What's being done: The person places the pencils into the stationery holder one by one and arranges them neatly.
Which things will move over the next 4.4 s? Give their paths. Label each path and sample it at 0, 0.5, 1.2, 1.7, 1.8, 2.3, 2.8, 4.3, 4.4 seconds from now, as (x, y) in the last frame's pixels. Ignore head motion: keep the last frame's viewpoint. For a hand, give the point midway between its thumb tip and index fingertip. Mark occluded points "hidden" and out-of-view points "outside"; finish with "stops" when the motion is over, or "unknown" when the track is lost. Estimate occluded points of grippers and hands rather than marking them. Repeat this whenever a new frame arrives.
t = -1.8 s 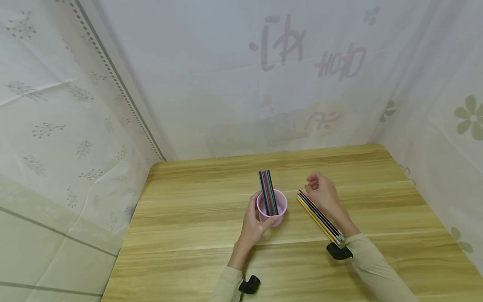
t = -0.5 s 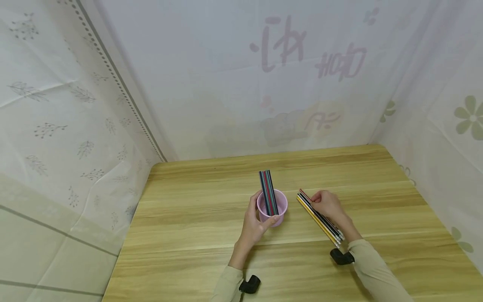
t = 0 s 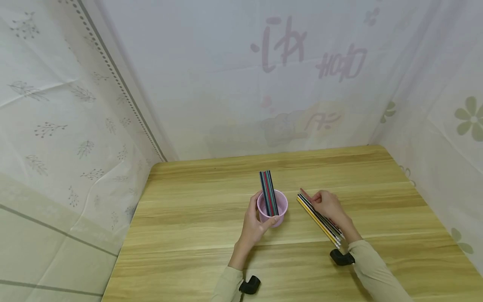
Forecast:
red striped pencil: (321, 211) (316, 197) (305, 183) (292, 172) (288, 171) (278, 176) (276, 183) (274, 192) (274, 192)
right hand: (308, 204) (308, 190) (299, 173) (287, 161) (283, 161) (273, 168) (271, 176) (303, 194) (303, 195)

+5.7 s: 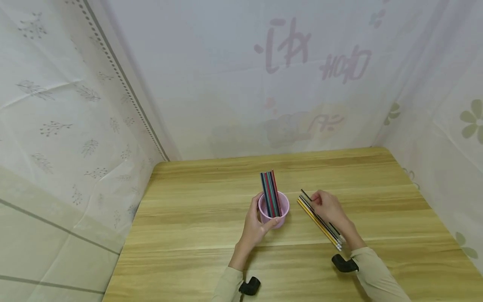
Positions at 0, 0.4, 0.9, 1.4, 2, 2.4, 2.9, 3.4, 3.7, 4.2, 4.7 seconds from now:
black pencil: (321, 213) (313, 203) (298, 179) (278, 179) (272, 188) (272, 193) stops
right hand: (309, 204) (304, 192) (293, 165) (274, 166) (265, 179) (265, 185) (277, 187) (299, 188) (306, 193) (309, 198) (308, 205)

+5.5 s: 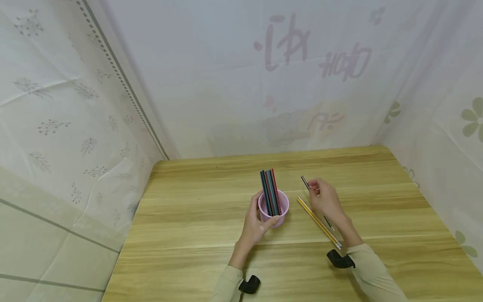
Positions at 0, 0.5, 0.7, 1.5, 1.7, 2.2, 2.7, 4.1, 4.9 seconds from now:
dark blue pencil: (318, 204) (303, 184) (298, 180) (280, 170) (279, 176) (275, 187) (274, 193) stops
right hand: (307, 189) (298, 171) (294, 165) (277, 158) (274, 162) (269, 174) (269, 183) (299, 195) (304, 205)

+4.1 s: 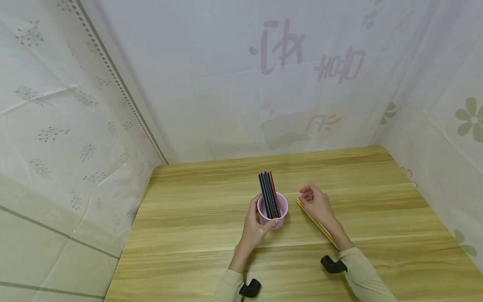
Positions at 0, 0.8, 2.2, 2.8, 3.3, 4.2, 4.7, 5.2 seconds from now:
yellow pencil: (318, 222) (320, 223) (316, 199) (303, 185) (289, 175) (272, 190) (269, 195) (270, 195)
right hand: (297, 197) (303, 207) (301, 182) (295, 166) (285, 156) (264, 178) (265, 184) (278, 185)

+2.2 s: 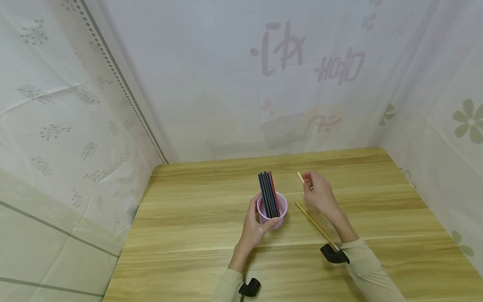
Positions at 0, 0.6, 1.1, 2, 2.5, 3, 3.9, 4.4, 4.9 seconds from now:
yellow pencil: (315, 199) (303, 184) (289, 174) (272, 190) (269, 194) stops
right hand: (301, 182) (295, 166) (285, 156) (264, 177) (264, 183) (278, 185) (298, 199) (301, 209) (301, 214)

